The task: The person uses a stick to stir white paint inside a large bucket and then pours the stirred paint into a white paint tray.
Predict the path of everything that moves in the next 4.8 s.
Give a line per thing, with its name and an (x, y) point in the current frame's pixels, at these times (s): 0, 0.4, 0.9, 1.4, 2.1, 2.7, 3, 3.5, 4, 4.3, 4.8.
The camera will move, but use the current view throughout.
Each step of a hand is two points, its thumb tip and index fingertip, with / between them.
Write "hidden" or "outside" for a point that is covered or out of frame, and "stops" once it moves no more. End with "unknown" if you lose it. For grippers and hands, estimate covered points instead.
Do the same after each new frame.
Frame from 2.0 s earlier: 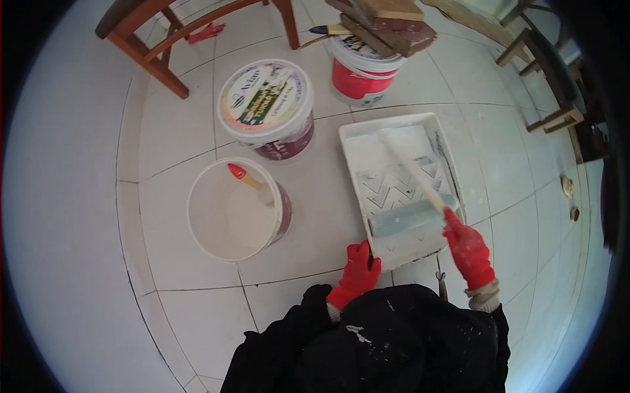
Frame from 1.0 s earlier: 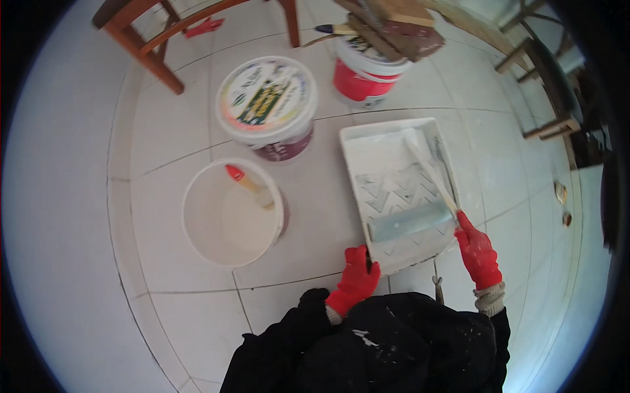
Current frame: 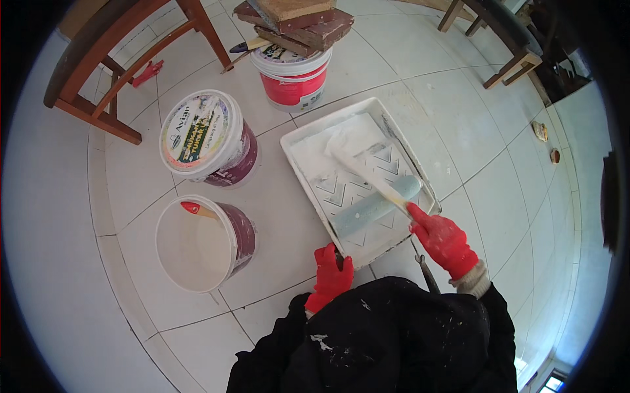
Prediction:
paint-covered wooden stirring stick: (379, 185) (382, 193) (413, 183) (393, 180) (381, 189) (392, 185) (395, 186) (389, 186) (409, 173) (366, 190) (364, 192)
right hand: (420, 224)/(416, 201) (420, 234)/(416, 212) (442, 210)/(437, 207) (430, 210)/(425, 201) (423, 236)/(418, 212) (431, 231)/(429, 209) (427, 228)/(424, 207) (425, 226)/(425, 202) (431, 214)/(433, 192) (400, 234)/(399, 210) (401, 235)/(400, 210)

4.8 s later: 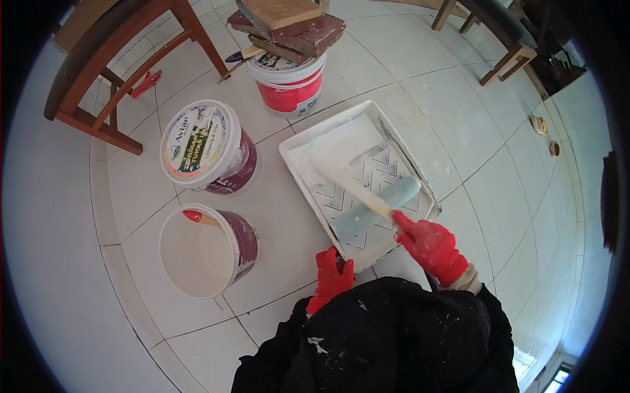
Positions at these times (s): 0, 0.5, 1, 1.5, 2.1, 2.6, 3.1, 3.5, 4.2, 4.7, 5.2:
paint-covered wooden stirring stick: (363, 195) (352, 199) (345, 196) (396, 162) (397, 176) (393, 199) (390, 207) (395, 205) (399, 202) (394, 190) (388, 189)
left hand: (350, 260)/(336, 245) (351, 260)/(337, 245) (350, 258)/(338, 247) (348, 259)/(336, 247) (345, 260)/(334, 248) (348, 258)/(336, 247) (383, 281)/(385, 261) (407, 273)/(414, 258) (407, 258)/(413, 252) (434, 256)/(439, 252) (426, 247)/(431, 241)
right hand: (401, 235)/(399, 211) (381, 233)/(379, 210) (379, 228)/(376, 207) (424, 198)/(421, 183) (430, 213)/(428, 194) (426, 254)/(428, 224) (423, 261)/(422, 243) (433, 250)/(421, 248) (427, 256)/(417, 245) (427, 241)/(424, 218) (418, 234)/(414, 216)

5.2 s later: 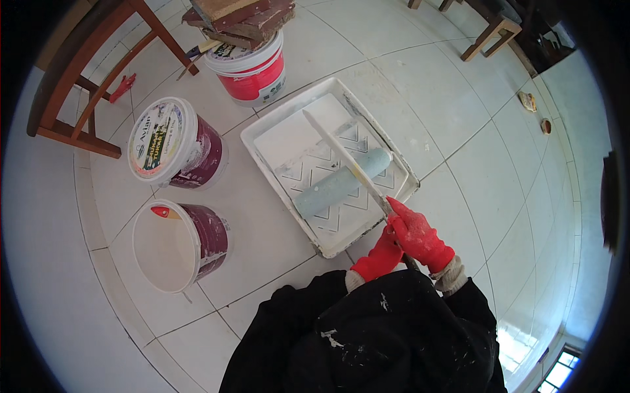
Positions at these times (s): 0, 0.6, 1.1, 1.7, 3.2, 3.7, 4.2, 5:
paint-covered wooden stirring stick: (356, 170) (378, 205) (413, 213) (350, 173) (336, 184) (337, 184) (333, 180) (345, 195)
light blue paint roller with dark handle: (343, 183) (339, 187) (342, 179) (342, 181) (341, 180) (336, 180) (330, 173) (334, 173)
left hand: (407, 230)/(412, 223) (406, 238)/(397, 230) (407, 236)/(400, 230) (409, 238)/(407, 229) (402, 243)/(405, 230) (399, 245)/(402, 233) (396, 238)/(395, 231) (405, 218)/(406, 219)
right hand: (392, 217)/(388, 197) (423, 273)/(422, 250) (466, 285)/(465, 267) (390, 230)/(389, 197) (382, 235)/(375, 207) (381, 237)/(376, 210) (368, 216)/(359, 192) (384, 243)/(376, 217)

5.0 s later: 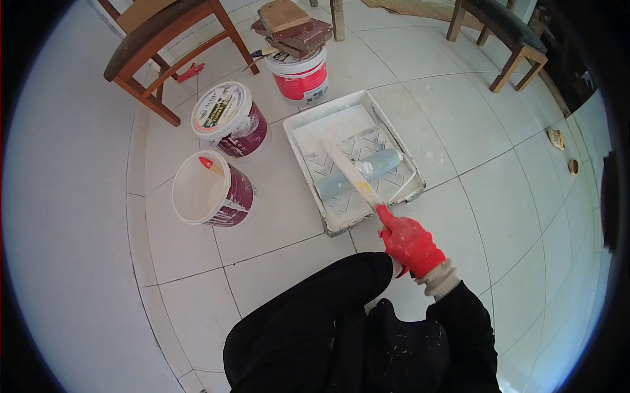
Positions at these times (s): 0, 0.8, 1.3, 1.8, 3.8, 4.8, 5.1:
paint-covered wooden stirring stick: (356, 180) (397, 220) (404, 173) (403, 186) (358, 151) (376, 161) (394, 190)
left hand: (415, 224)/(416, 227) (410, 223)/(411, 230) (391, 218)/(401, 227) (394, 218)/(407, 228) (406, 230)/(398, 228) (411, 225)/(401, 226) (412, 225)/(401, 225)
right hand: (384, 229)/(381, 204) (440, 286)/(436, 256) (430, 206)/(416, 207) (428, 218)/(423, 233) (385, 185)/(383, 167) (401, 201)/(399, 200) (432, 237)/(431, 244)

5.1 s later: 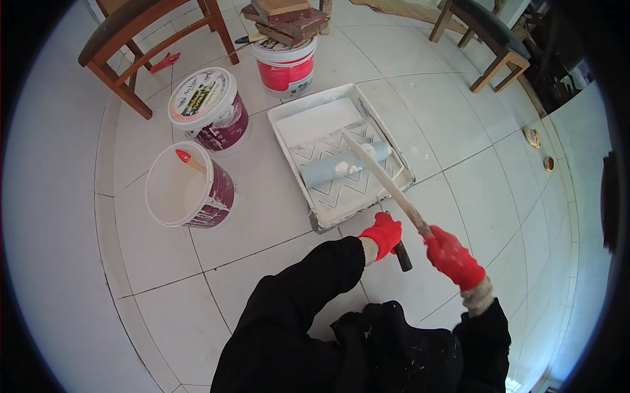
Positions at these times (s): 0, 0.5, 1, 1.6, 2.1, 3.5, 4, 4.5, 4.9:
paint-covered wooden stirring stick: (389, 185) (389, 161) (399, 190) (365, 150) (379, 156) (429, 220) (378, 149) (437, 218) (367, 153)
right hand: (430, 231)/(427, 238) (425, 228)/(427, 216) (452, 247)/(444, 217) (394, 178)/(392, 160) (411, 193)/(413, 177) (469, 255)/(458, 270) (405, 202)/(404, 179) (487, 265)/(483, 234) (396, 199)/(398, 178)

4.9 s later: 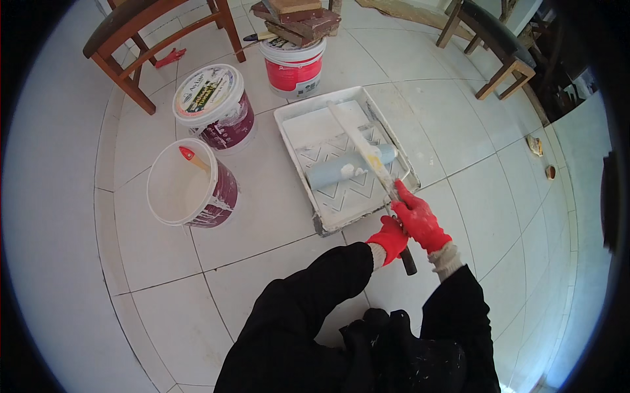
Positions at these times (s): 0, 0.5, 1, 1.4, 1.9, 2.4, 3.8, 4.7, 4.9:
paint-covered wooden stirring stick: (371, 157) (394, 196) (403, 174) (363, 165) (445, 216) (240, 185) (217, 191) stops
light blue paint roller with dark handle: (351, 167) (350, 168) (352, 166) (356, 169) (381, 166) (370, 165) (331, 128) (330, 129) (342, 144)
left hand: (408, 220)/(399, 223) (409, 219)/(399, 219) (403, 217)/(394, 217) (405, 214)/(403, 218) (422, 238)/(422, 227) (417, 229)/(411, 229) (334, 221)/(309, 193) (336, 223)/(314, 192) (336, 222)/(316, 192)
right hand: (400, 205)/(402, 183) (435, 251)/(432, 228) (443, 239)/(441, 215) (410, 222)/(396, 193) (515, 270)/(496, 240) (292, 206)/(256, 179) (387, 192)/(387, 168) (378, 198)/(377, 172) (394, 222)/(394, 194)

